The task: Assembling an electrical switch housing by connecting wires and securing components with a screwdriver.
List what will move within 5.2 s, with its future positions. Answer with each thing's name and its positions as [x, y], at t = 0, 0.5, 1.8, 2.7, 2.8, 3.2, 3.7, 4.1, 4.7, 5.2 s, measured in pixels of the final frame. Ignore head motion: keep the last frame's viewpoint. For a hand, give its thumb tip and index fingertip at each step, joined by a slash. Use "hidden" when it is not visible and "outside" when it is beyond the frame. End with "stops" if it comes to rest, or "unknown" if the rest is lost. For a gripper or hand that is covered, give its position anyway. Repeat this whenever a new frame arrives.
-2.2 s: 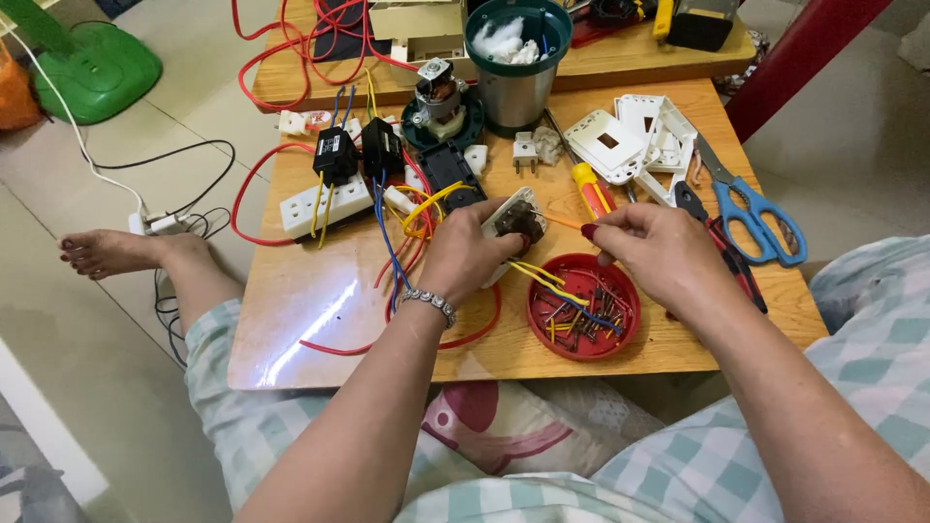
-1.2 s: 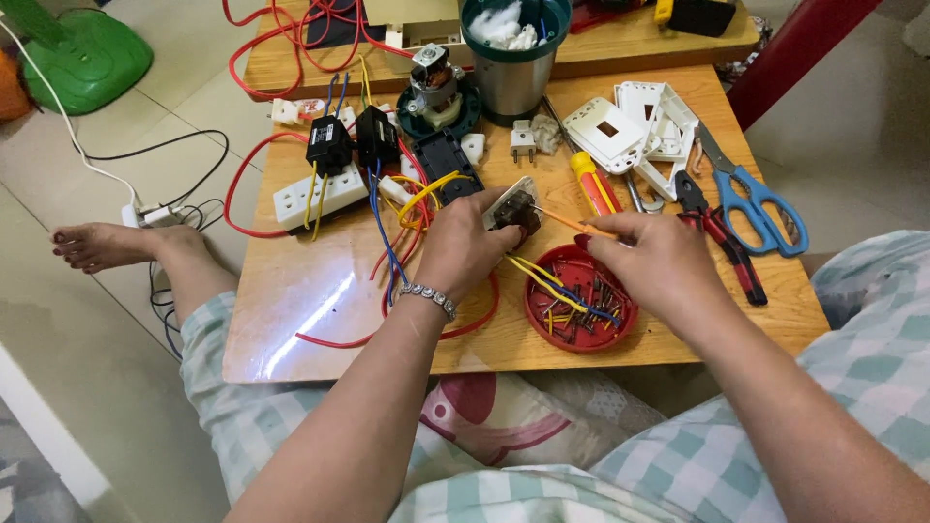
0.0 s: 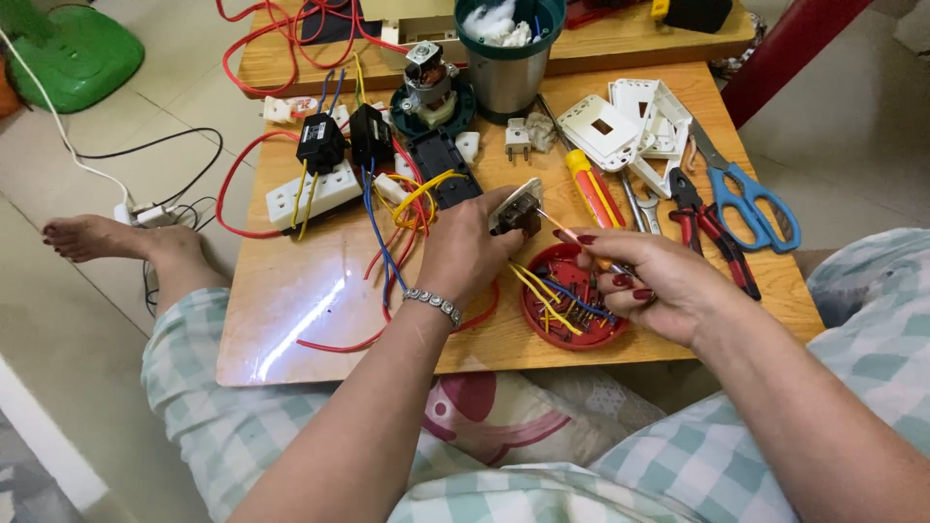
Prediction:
right hand: [593, 244]/[573, 236] [596, 247]/[576, 241] [590, 249]/[573, 243] [601, 250]/[584, 234] [601, 240]/[584, 222] [598, 248]/[581, 223] [600, 245]/[588, 225] [589, 249]/[582, 235] [602, 250]/[586, 228] [611, 246]/[590, 220]

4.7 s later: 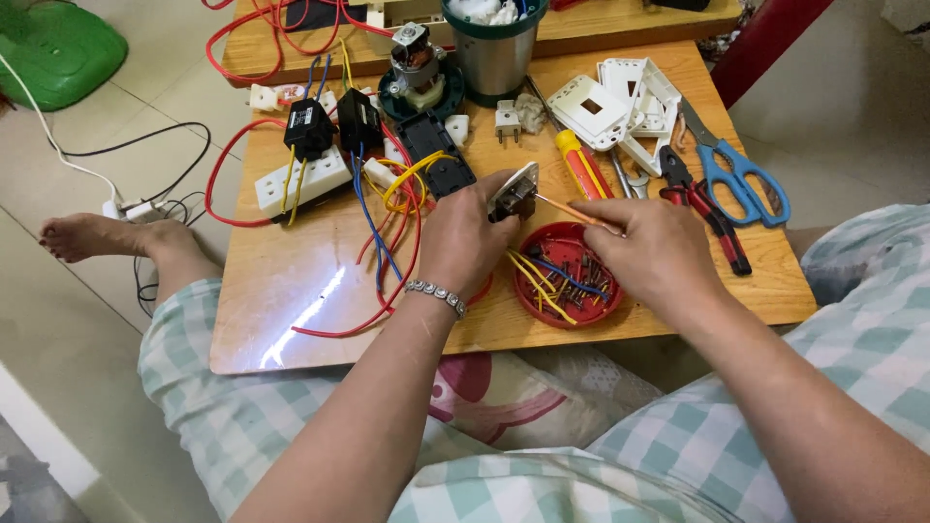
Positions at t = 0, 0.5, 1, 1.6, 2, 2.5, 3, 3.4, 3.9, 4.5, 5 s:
thin orange screwdriver: [584, 218] [583, 217] [586, 227] [586, 222] [587, 224] [571, 240] [566, 241] [565, 248] [568, 247] stops
right hand: [597, 237]/[581, 216] [606, 233]/[585, 208] [597, 237]/[579, 224] [608, 235]/[591, 218] [603, 239]/[585, 223] [581, 256]/[566, 241] [579, 249]/[561, 239] [573, 251]/[558, 247] [565, 263]/[551, 244] [572, 266]/[564, 242] [574, 257]/[560, 231]

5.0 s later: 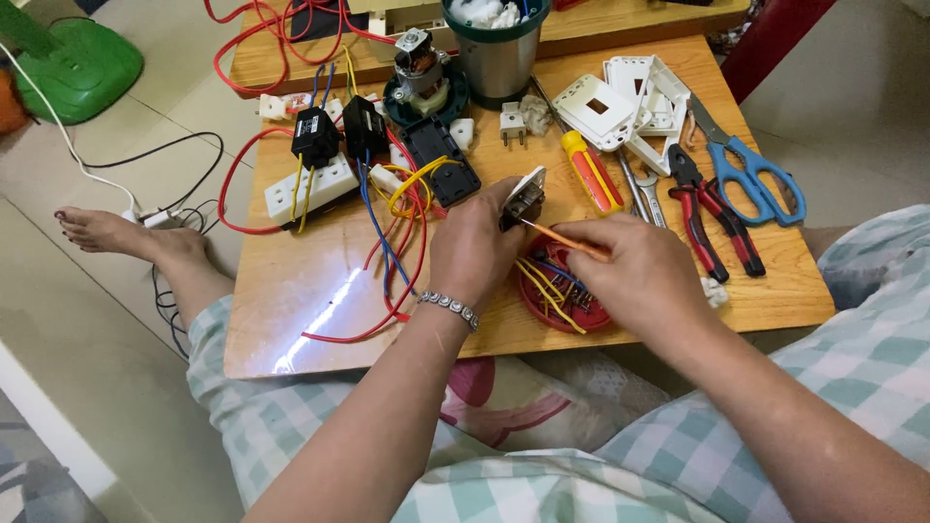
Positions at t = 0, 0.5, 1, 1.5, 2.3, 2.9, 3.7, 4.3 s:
thin orange screwdriver: [573, 244] [569, 250] [574, 252] [575, 253] [574, 250] [576, 244] [572, 247] [617, 195]
right hand: [577, 260]/[562, 234] [580, 262]/[562, 246] [586, 257]/[561, 253] [582, 261]/[567, 249] [584, 255]/[568, 251] [583, 265]/[566, 239] [578, 266]/[561, 243] [626, 190]/[610, 184]

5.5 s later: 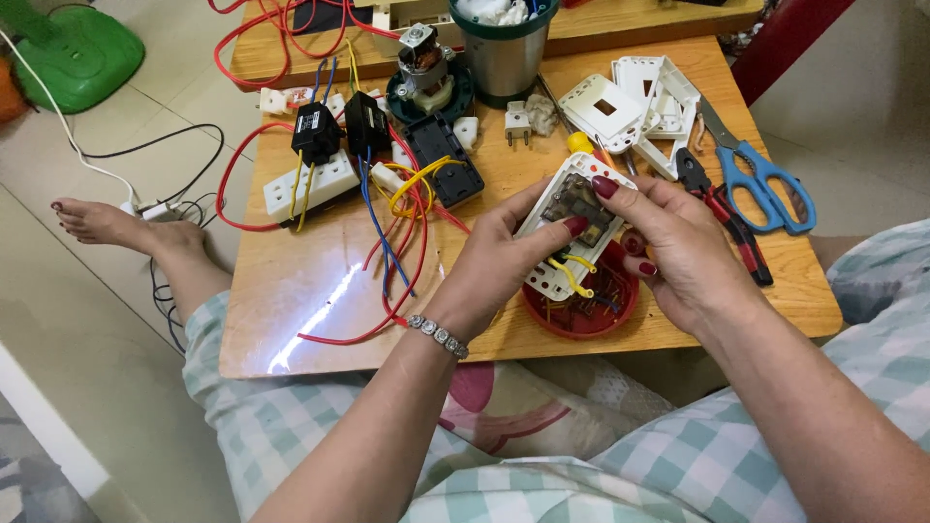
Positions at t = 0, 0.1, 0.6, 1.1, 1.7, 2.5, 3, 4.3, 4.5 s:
white switch housing with yellow wires: [573, 221] [572, 222] [566, 222] [568, 215] [568, 209] [546, 191] [618, 175] [550, 203] [553, 205]
thin orange screwdriver: [622, 192] [621, 192] [626, 203] [644, 196] [644, 193] [634, 203] [667, 197] [648, 208] [626, 208]
left hand: [578, 231]/[557, 180] [578, 228]/[558, 181] [557, 207]/[550, 194] [518, 182]/[552, 199] [531, 211]/[545, 215] [493, 183]/[508, 192] [578, 212]/[590, 168] [505, 203]/[517, 207] [507, 212]/[518, 210]
right hand: [596, 182]/[609, 190] [598, 181]/[611, 192] [606, 179]/[612, 187] [619, 176]/[626, 180] [622, 173]/[628, 183] [626, 158]/[621, 190] [682, 137]/[642, 170] [632, 161]/[614, 183] [614, 176]/[603, 197]

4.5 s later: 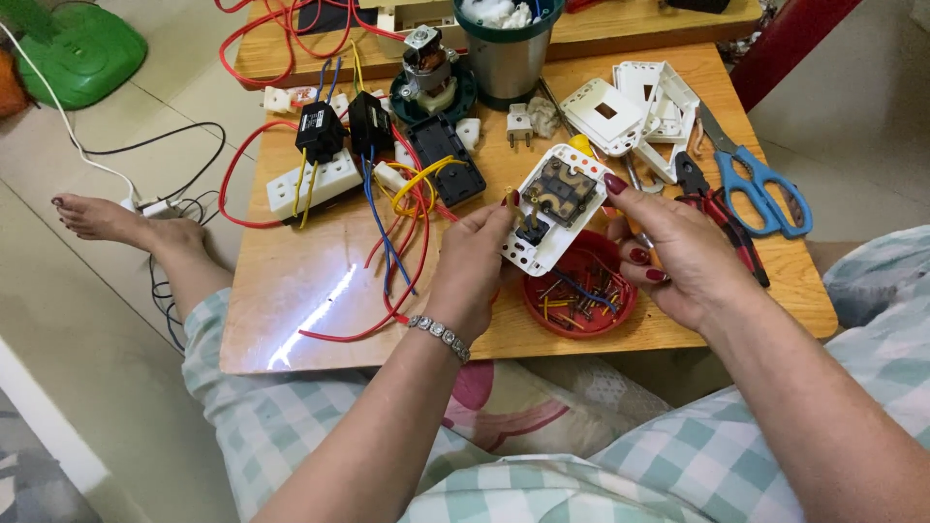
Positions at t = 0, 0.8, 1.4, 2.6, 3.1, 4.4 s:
white switch housing with yellow wires: [555, 208] [562, 213] [500, 168] [492, 183] [515, 194] [505, 209]
thin orange screwdriver: [628, 211] [629, 212] [624, 201] [545, 240] [556, 239] [570, 223]
left hand: [508, 213]/[520, 211] [525, 209]/[530, 214] [507, 178]/[481, 148] [514, 189]/[465, 161] [529, 209]/[491, 187] [524, 214]/[511, 170]
right hand: [616, 179]/[604, 200] [619, 186]/[614, 202] [623, 190]/[606, 178] [562, 252]/[541, 237] [570, 258]/[550, 242] [595, 246]/[570, 226]

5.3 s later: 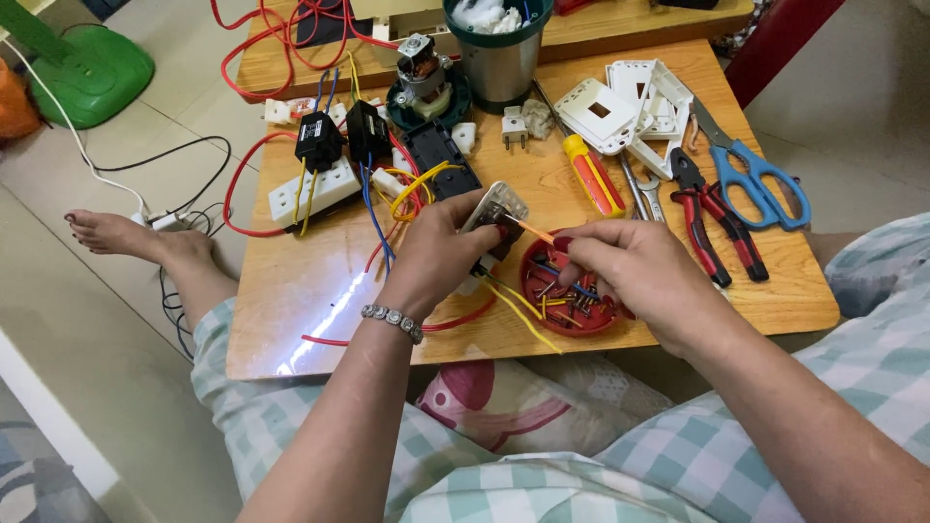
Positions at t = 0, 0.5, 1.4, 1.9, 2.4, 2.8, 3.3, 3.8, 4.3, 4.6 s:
right hand: [580, 257]/[559, 246] [573, 259]/[553, 252] [578, 259]/[556, 256] [566, 266]/[548, 251] [566, 264]/[550, 257] [563, 263]/[548, 251] [561, 273]/[545, 251] stops

